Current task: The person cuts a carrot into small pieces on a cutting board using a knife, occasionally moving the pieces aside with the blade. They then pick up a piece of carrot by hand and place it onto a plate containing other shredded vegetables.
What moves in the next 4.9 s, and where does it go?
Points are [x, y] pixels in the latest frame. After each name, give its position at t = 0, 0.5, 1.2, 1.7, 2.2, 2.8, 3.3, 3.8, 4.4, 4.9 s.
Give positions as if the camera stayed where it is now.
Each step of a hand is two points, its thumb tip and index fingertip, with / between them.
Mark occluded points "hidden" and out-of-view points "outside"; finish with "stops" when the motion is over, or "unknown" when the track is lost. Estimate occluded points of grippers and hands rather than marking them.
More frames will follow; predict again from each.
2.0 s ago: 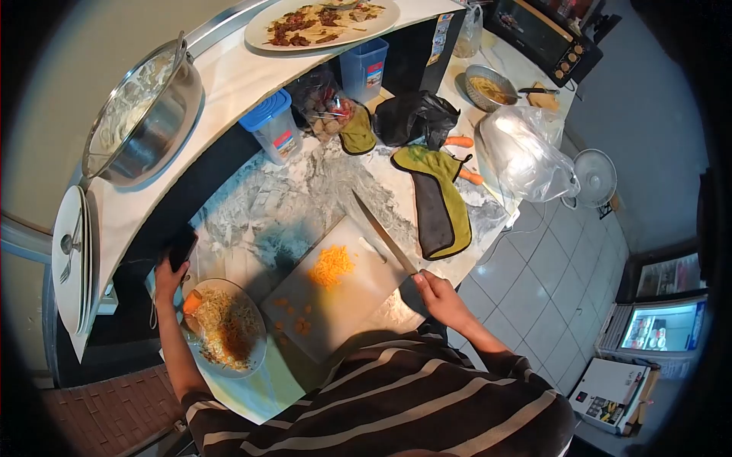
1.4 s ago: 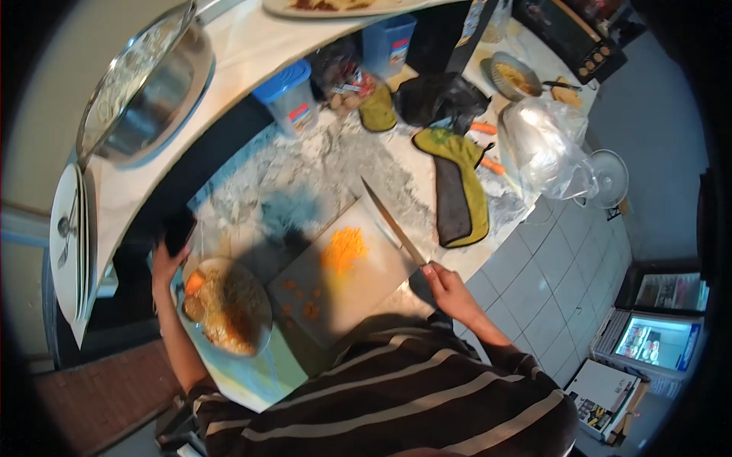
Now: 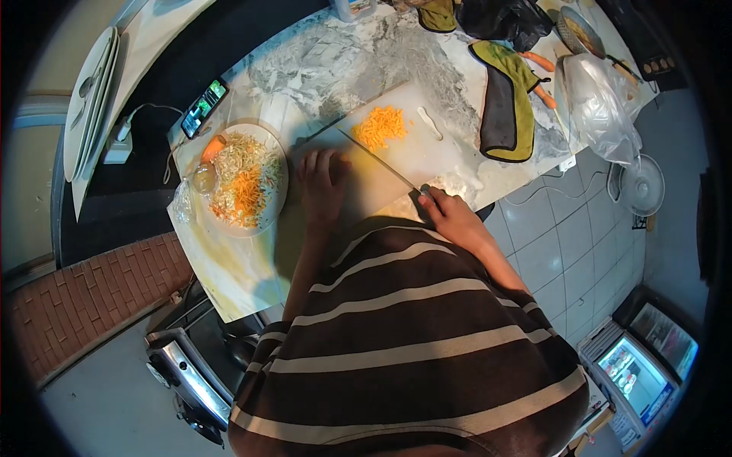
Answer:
kitchen knife: [388, 167] [384, 154] [376, 160] [370, 154] [375, 155] [377, 168] [377, 170] [378, 172] [368, 168] [376, 163]
right hand: [422, 195]/[427, 192] [418, 184]/[425, 189] [412, 187]/[420, 192] [405, 181]/[414, 187] [408, 182]/[417, 188] [411, 196]/[417, 196] [410, 197]/[415, 196] [409, 200]/[414, 195] [394, 192]/[403, 191] [406, 188]/[413, 203]

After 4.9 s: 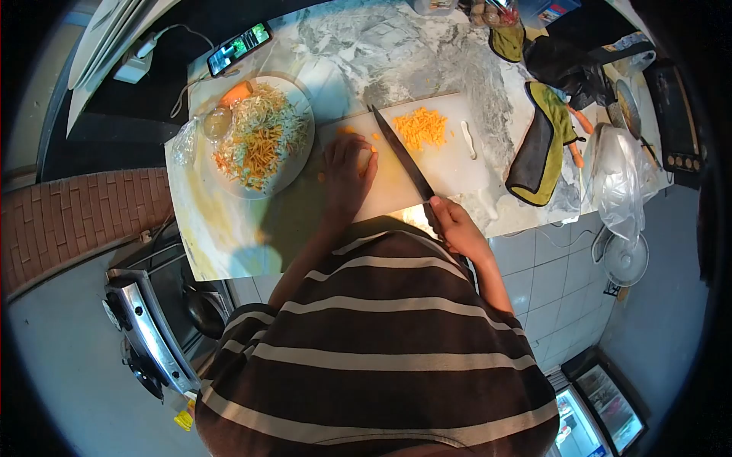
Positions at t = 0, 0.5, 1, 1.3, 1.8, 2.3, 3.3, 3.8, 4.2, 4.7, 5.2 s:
kitchen knife: [408, 163] [411, 169] [407, 177] [411, 175] [411, 169] [410, 172] [413, 175] [410, 174] [409, 174] [406, 169] [414, 179]
small carrot piece: [374, 150] [385, 148] [386, 149] [388, 145] [387, 142] [390, 147] [389, 147] [388, 145] stops
left hand: [374, 155]/[368, 147] [383, 152]/[379, 144] [384, 153]/[381, 145] [385, 150]/[383, 142] [385, 151]/[381, 142] [388, 151]/[382, 143] [387, 150]/[383, 145] [388, 148]/[383, 145] [387, 148]/[382, 146] [386, 146]/[381, 142] [381, 152]/[377, 142]
right hand: [432, 199]/[430, 214] [435, 203]/[436, 204] [433, 207]/[431, 213] [435, 208]/[435, 214] [432, 203]/[434, 207] [432, 209]/[438, 214] [432, 212]/[440, 215] [431, 213]/[440, 217] [430, 212]/[438, 215] [427, 207]/[435, 212] [439, 215]/[442, 219]

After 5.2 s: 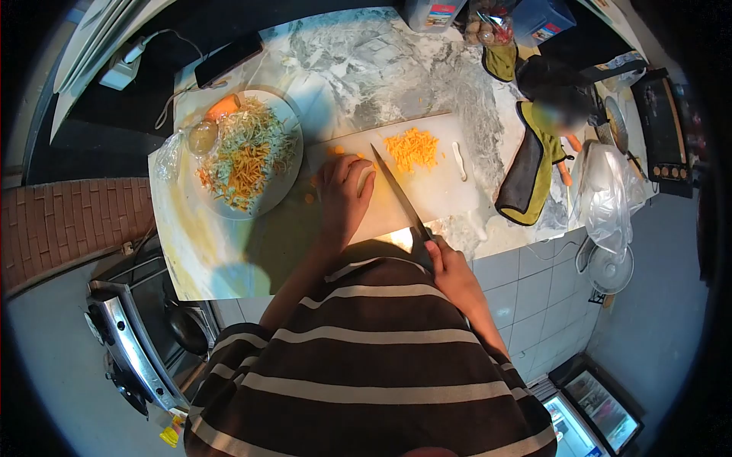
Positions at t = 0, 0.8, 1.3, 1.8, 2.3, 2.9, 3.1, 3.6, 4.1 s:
left hand: [372, 174]/[369, 164] [372, 191]/[373, 166] unknown
right hand: [431, 239]/[433, 242] [425, 239]/[431, 243] [424, 238]/[430, 240] [423, 238]/[430, 238] [425, 237]/[430, 236] [422, 236]/[428, 240] [422, 236]/[429, 240] [428, 228]/[428, 233] [428, 224]/[426, 232]

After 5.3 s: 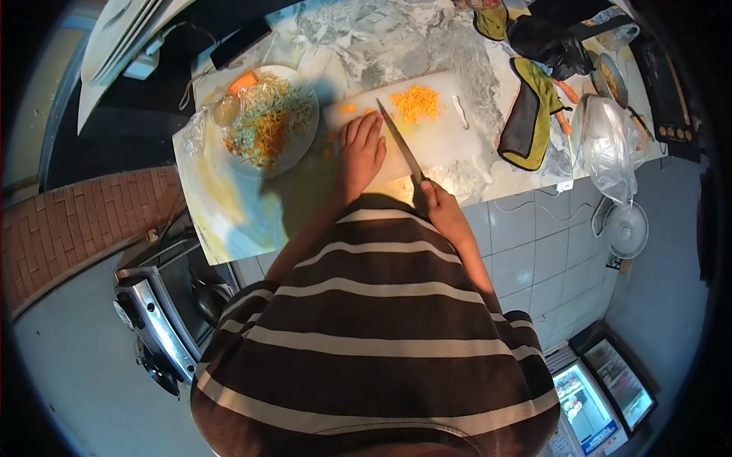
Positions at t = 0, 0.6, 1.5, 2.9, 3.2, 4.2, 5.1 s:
right hand: [425, 180]/[424, 186] [436, 178]/[432, 184] [429, 175]/[425, 186] [428, 190]/[433, 198] stops

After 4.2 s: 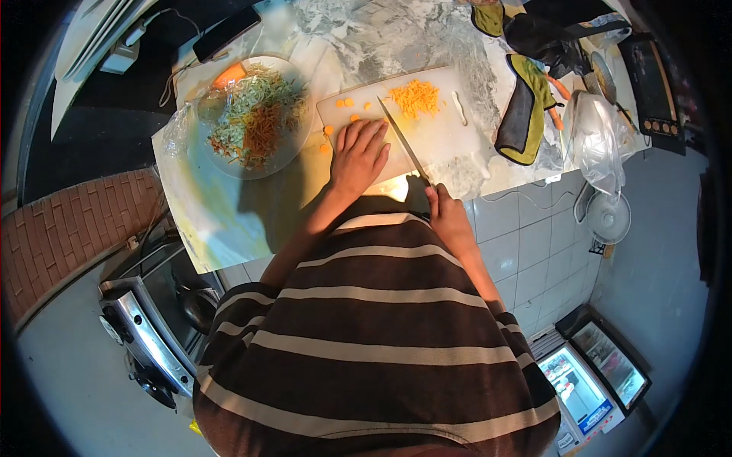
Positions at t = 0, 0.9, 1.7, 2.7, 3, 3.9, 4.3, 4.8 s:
kitchen knife: [407, 149] [405, 151] [408, 152] [406, 152] [412, 155] [414, 147] [429, 146] [420, 153]
left hand: [387, 145]/[385, 122] [388, 145]/[385, 123] [385, 144]/[384, 122] [384, 142]/[383, 123] [385, 143]/[385, 122] [386, 108]/[389, 101] [385, 104]/[389, 100] [382, 118]/[387, 104]
right hand: [427, 188]/[435, 193] [425, 187]/[435, 191] [430, 188]/[437, 193] [427, 187]/[438, 194] [434, 183]/[433, 191] [439, 181]/[438, 208] [448, 181]/[443, 204] [441, 189]/[443, 199]

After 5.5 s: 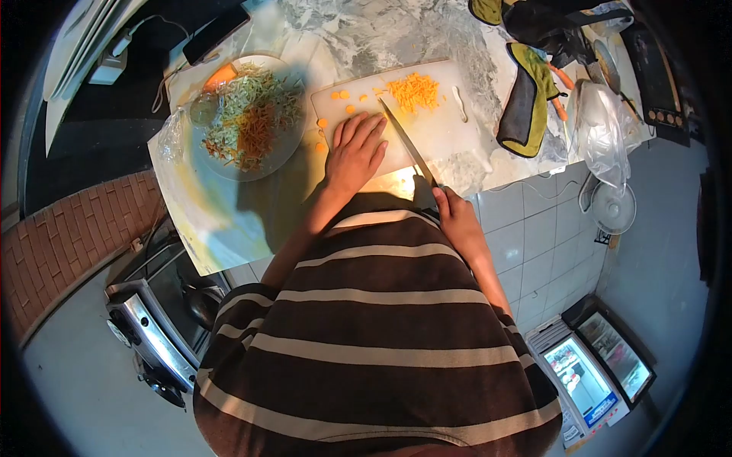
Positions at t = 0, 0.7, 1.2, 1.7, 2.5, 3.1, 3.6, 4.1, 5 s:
kitchen knife: [413, 151] [409, 153] [411, 151] [415, 151] [410, 145] [413, 145] [404, 148] [402, 136] [397, 141]
thin carrot slice: [363, 97] [363, 97] [363, 97] [363, 97] [363, 97] [365, 95] [371, 108] stops
left hand: [385, 142]/[383, 118] [385, 142]/[383, 118] [385, 141]/[383, 117] [385, 142]/[386, 119] [381, 141]/[381, 118] [357, 113]/[364, 91] [369, 129]/[371, 109] stops
right hand: [436, 188]/[438, 195] [429, 191]/[438, 199] [433, 188]/[440, 191] [436, 187]/[443, 192] [440, 185]/[453, 192] [438, 182]/[443, 190] [426, 183]/[427, 191] [422, 178]/[428, 183] [416, 180]/[427, 186]

